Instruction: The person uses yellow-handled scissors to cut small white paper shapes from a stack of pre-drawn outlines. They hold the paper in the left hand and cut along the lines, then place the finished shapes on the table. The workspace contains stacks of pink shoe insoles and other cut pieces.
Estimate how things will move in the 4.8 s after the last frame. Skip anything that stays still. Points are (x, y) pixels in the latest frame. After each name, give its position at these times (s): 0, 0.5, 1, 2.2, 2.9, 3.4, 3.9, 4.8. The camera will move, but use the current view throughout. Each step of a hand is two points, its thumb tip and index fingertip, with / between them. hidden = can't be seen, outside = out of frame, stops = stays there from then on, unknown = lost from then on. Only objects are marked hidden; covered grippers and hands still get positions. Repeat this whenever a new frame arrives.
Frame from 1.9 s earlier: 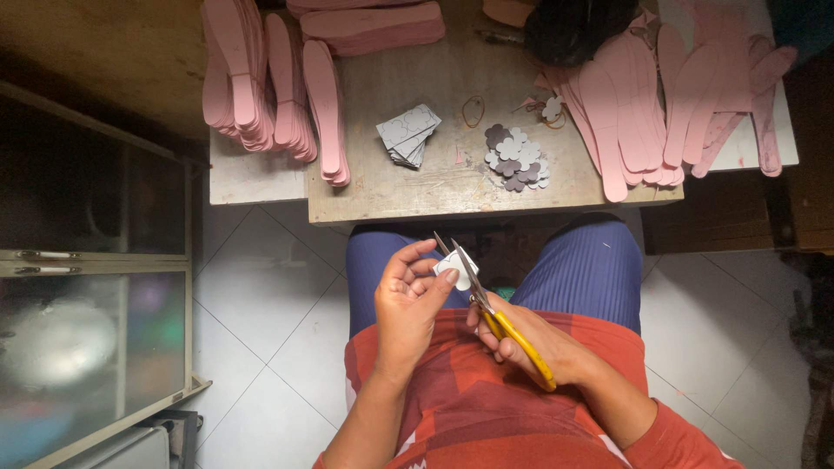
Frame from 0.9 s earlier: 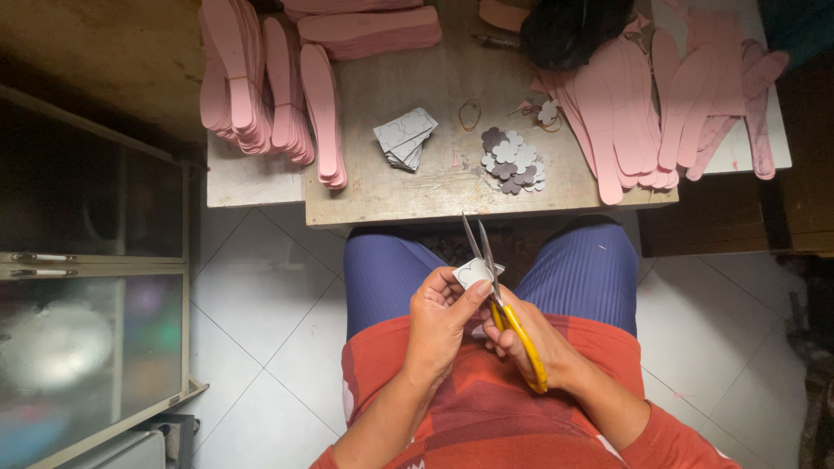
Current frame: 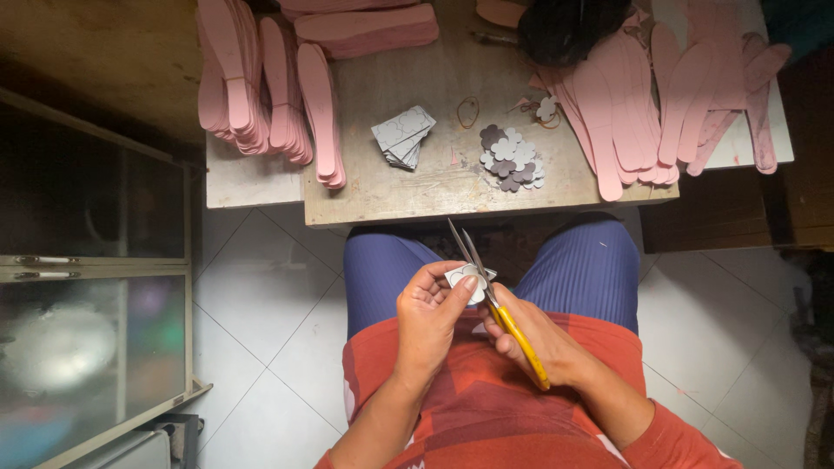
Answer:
white paper piece with flower outline: (468, 281) (454, 274) (461, 278) (454, 271) (444, 269) (457, 265) stops
left hand: (470, 280)/(466, 266) (454, 270)/(447, 257) (465, 276)/(458, 258) (457, 274)/(445, 253) (444, 266)/(439, 245) (466, 273)/(453, 248) (458, 273)/(442, 244) (457, 272)/(434, 239)
right hand: (497, 343)/(478, 302) (493, 343)/(489, 323) (497, 343)/(484, 310) (491, 343)/(483, 316) (490, 347)/(489, 327) (498, 338)/(481, 308) (493, 339)/(488, 322) (494, 343)/(482, 319)

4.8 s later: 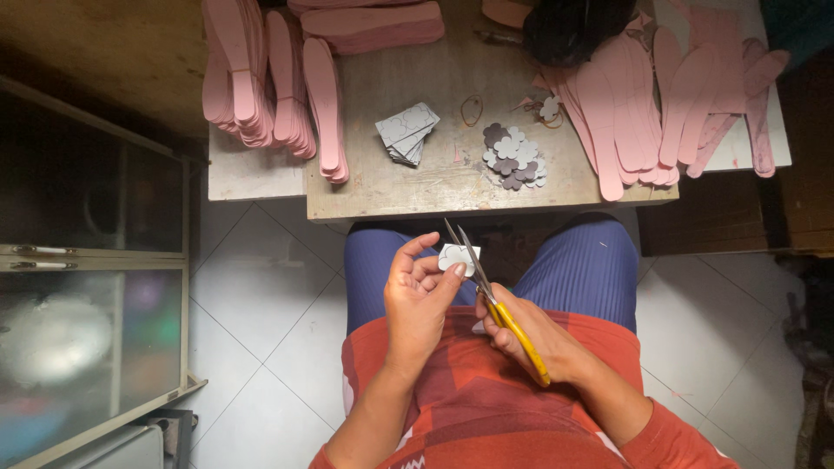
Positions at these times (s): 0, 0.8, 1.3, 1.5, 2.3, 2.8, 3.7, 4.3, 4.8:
white paper piece with flower outline: (457, 258) (459, 263) (458, 265) (456, 265) (470, 271) (475, 272) (473, 274) (473, 276) (458, 272)
left hand: (459, 269)/(436, 236) (452, 272)/(417, 223) (451, 273)/(422, 226) (448, 268)/(426, 228) (461, 270)/(449, 264) (473, 278)/(461, 262) (473, 273)/(462, 257) (475, 281)/(469, 260) (457, 271)/(451, 248)
right hand: (496, 339)/(483, 316) (492, 343)/(481, 317) (493, 346)/(490, 325) (496, 346)/(481, 325) (526, 327)/(468, 316) (518, 329)/(475, 311) (503, 335)/(477, 308) (511, 339)/(470, 283) (504, 332)/(487, 322)

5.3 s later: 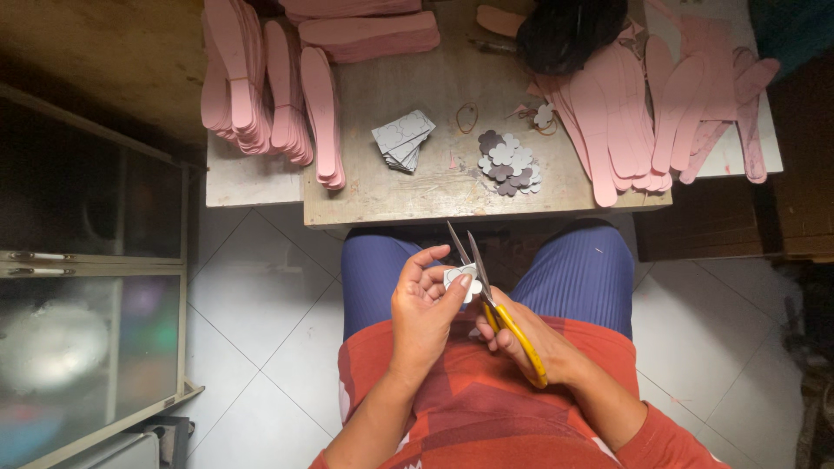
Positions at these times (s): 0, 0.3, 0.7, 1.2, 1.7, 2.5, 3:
white paper piece with flower outline: (461, 281) (461, 281) (451, 279) (448, 267) (456, 273) (444, 266) (453, 270)
left hand: (465, 278)/(447, 250) (462, 278)/(444, 249) (451, 277)/(433, 246) (457, 275)/(431, 242) (464, 278)/(445, 249) (444, 273)/(423, 241) (458, 276)/(433, 242)
right hand: (497, 337)/(465, 286) (502, 338)/(470, 310) (502, 342)/(486, 331) (497, 336)/(486, 328) (495, 339)/(473, 310) (494, 341)/(494, 333) (489, 338)/(471, 313)

